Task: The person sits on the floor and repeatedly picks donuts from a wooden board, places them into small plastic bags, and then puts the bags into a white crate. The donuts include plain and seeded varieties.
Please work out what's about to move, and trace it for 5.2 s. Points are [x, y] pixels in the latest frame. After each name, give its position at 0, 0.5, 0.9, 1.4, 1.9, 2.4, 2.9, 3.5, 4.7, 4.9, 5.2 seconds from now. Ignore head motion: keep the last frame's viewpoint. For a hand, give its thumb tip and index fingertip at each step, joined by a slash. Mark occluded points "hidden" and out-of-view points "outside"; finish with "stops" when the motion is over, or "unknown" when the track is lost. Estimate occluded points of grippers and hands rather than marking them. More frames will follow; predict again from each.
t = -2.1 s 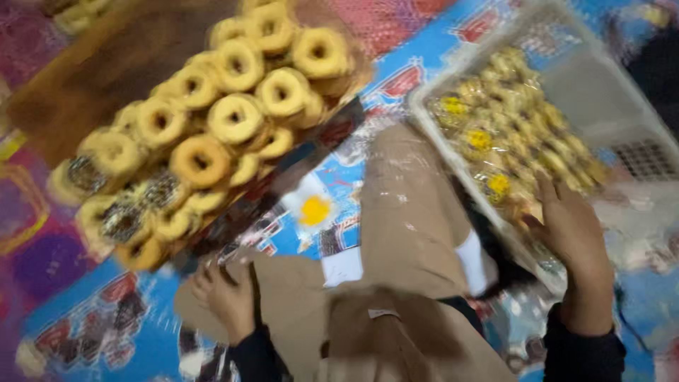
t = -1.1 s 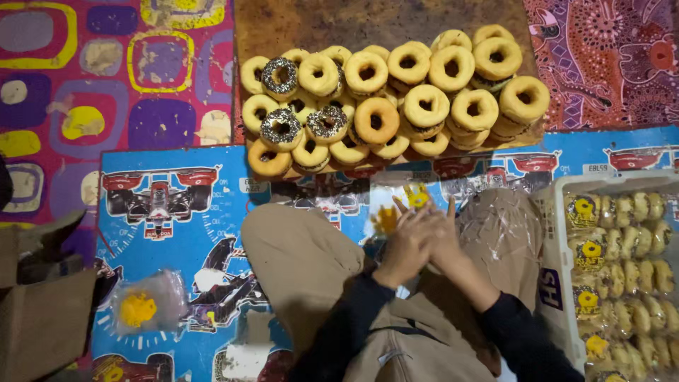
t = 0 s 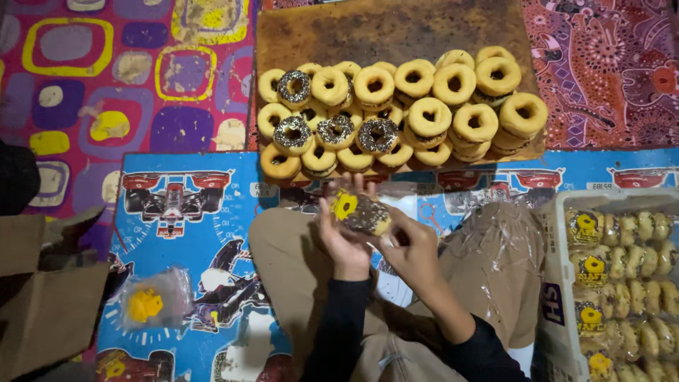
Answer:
golden-brown donut with sprinkles: [367, 215] [370, 207] [417, 226] [392, 250] [323, 219] [357, 193] [361, 199] stops
clear plastic bag with yellow logo: [353, 210] [358, 210] [412, 226] [382, 250] [321, 225] [355, 200] [361, 199] stops
pale donut with heart-shaped hole: [429, 117] [429, 117] [429, 117] [429, 117] [429, 117] [429, 117] [429, 117] [436, 106] [436, 253] [407, 213] [422, 239]
clear plastic bag with yellow logo: [401, 209] [401, 209] [401, 209] [401, 209] [401, 209] [393, 210] [439, 202] [338, 204] [459, 260] [436, 221] [442, 243]
left hand: [324, 201]/[335, 182] [349, 219]/[317, 205] [403, 245]/[398, 242] [368, 251]/[372, 248] [310, 230]/[304, 236] [346, 198]/[343, 193] [434, 246]/[430, 217] [315, 198]/[327, 193] [412, 242]/[411, 235] [411, 256]/[414, 244] [407, 260]/[412, 246]
right hand: [369, 234]/[381, 200] [375, 231]/[373, 220] [426, 242]/[417, 229] [501, 178]/[516, 171] [342, 230]/[339, 237] [399, 204]/[401, 204] [415, 240]/[420, 205] [423, 122]/[445, 96] [460, 222]/[462, 215] [422, 254]/[425, 235] [418, 259]/[422, 249]

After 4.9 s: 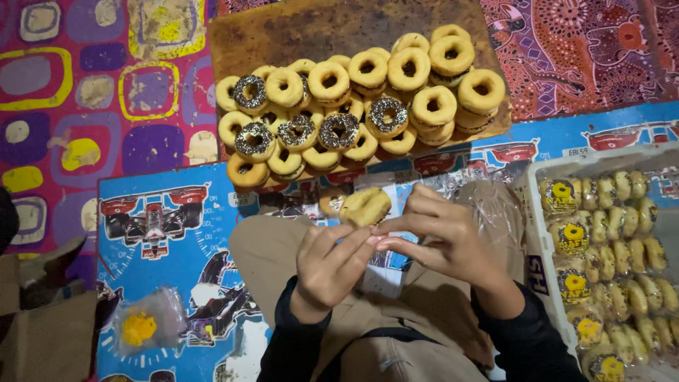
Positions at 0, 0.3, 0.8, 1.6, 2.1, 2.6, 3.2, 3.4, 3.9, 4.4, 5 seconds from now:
pale donut with heart-shaped hole: [365, 207] [383, 230] [325, 237] [334, 188] [331, 196] stops
clear plastic bag with yellow logo: [365, 210] [380, 230] [322, 233] [334, 185] [331, 196] stops
pale donut with chocolate sprinkles: [433, 106] [433, 106] [433, 106] [433, 106] [433, 106] [434, 101] [355, 204] [330, 191] [314, 202] [347, 178] [384, 220]
clear plastic bag with yellow logo: [380, 186] [380, 186] [380, 186] [371, 204] [400, 176] [332, 200] [346, 201] [326, 190] [312, 204] [341, 187] [382, 221]
left hand: [373, 248]/[373, 237] [368, 252]/[370, 238] [305, 199]/[303, 199] [327, 193]/[316, 184] [398, 220]/[400, 204] [310, 196]/[319, 194] [321, 200]/[332, 181] [298, 196]/[313, 166] [300, 206]/[312, 173] [326, 214]/[335, 200] [380, 244]/[376, 234]
right hand: [385, 245]/[385, 226] [385, 251]/[387, 240] [346, 221]/[337, 209] [377, 200]/[379, 199] [386, 221]/[384, 194] [427, 117]/[444, 98] [369, 223]/[378, 203] [354, 211]/[354, 191] [347, 220]/[338, 201] [378, 179]/[379, 168] [412, 241]/[399, 226]

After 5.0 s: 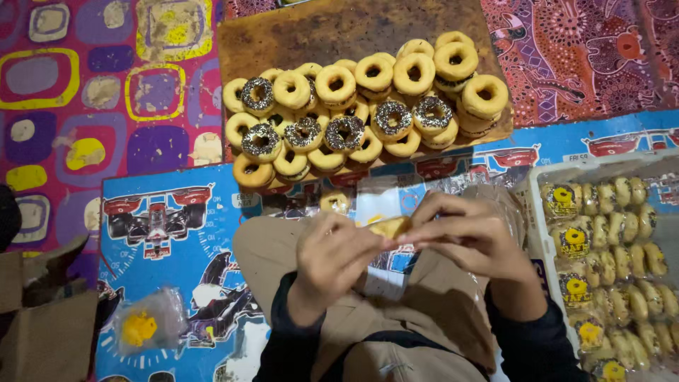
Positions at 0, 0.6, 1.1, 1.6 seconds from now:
pale donut with chocolate sprinkles: [388, 227] [363, 229] [349, 262] [303, 247]
clear plastic bag with yellow logo: [387, 228] [362, 231] [347, 261] [301, 235]
left hand: [384, 251]/[380, 241] [356, 260]/[354, 240] [332, 236]/[330, 234] [286, 208]/[280, 214]
right hand: [416, 248]/[403, 234] [397, 263]/[386, 250] [386, 267]/[367, 231] [318, 212]/[315, 212]

